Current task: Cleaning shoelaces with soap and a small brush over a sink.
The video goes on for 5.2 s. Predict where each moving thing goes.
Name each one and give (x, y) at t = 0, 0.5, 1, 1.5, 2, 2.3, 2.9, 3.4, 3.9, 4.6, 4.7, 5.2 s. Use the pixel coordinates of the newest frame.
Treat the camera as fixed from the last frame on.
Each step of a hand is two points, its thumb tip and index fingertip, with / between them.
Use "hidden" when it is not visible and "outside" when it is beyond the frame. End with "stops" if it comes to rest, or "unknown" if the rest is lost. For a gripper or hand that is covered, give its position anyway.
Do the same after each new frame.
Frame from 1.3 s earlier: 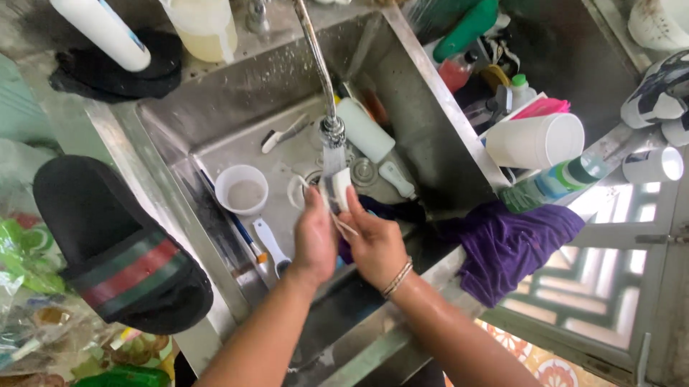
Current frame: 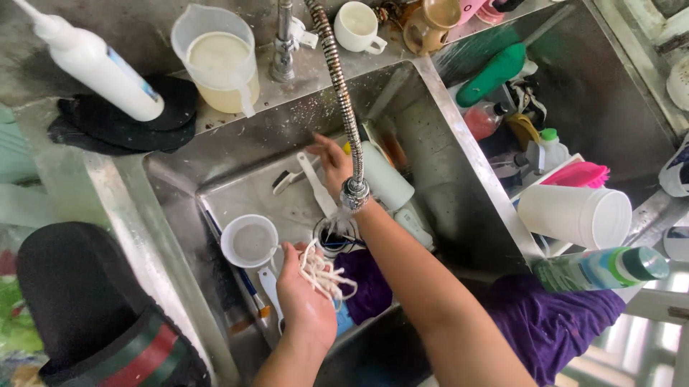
white shoelaces: (322, 273) (338, 243) (343, 236) (338, 227) hidden hidden hidden hidden hidden hidden hidden (328, 212)
left hand: (283, 248)/(304, 248) (357, 236)/(336, 232) (325, 225)/(333, 223) (330, 208)/(349, 202) (332, 210)/(353, 203) (331, 216)/(350, 210) (330, 201)/(353, 193) (329, 206)/(347, 190) (336, 207)/(353, 198) (329, 205)/(340, 200) (346, 211)/(346, 198) (294, 195)/(333, 187)
right hand: (326, 148)/(321, 134) (342, 228)/(328, 229) (354, 193)/(349, 194) (357, 189)/(340, 177) (325, 224)/(333, 195) (334, 224)/(342, 199) (337, 227)/(344, 197) (342, 224)/(350, 196) (342, 222)/(348, 197) (343, 223)/(339, 205) (343, 218)/(335, 203) (325, 210)/(316, 193)

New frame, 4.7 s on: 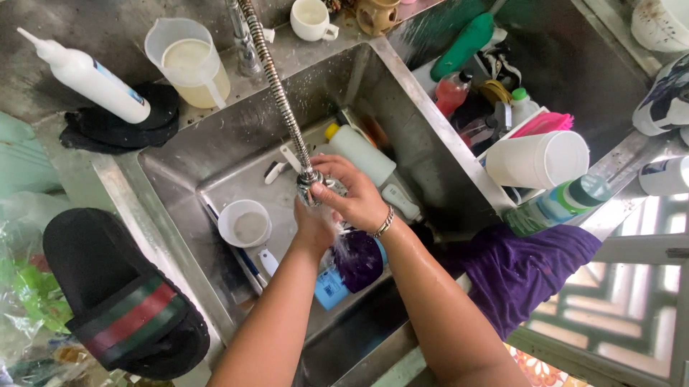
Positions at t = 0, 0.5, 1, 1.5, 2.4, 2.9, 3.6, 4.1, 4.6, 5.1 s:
white shoelaces: hidden (314, 194) (320, 197) (316, 189) (326, 189) (330, 205) (321, 196) (328, 188) (342, 202) (324, 247)
left hand: (329, 190)/(329, 179) (282, 182)/(316, 171) (297, 184)/(323, 181) (293, 175)/(322, 173) (317, 174)/(322, 172) (315, 176)/(319, 182) (301, 181)/(315, 179) (316, 172)/(332, 172) (328, 174)/(333, 179) (291, 211)/(311, 236)
right hand: (315, 189)/(309, 178) (310, 191)/(301, 178) (333, 161)/(323, 169) (313, 186)/(306, 182) (357, 163)/(355, 155) (339, 207)/(343, 186) (324, 170)/(315, 168) (326, 188)/(326, 180) (363, 200)/(368, 191) (357, 160)/(360, 161)

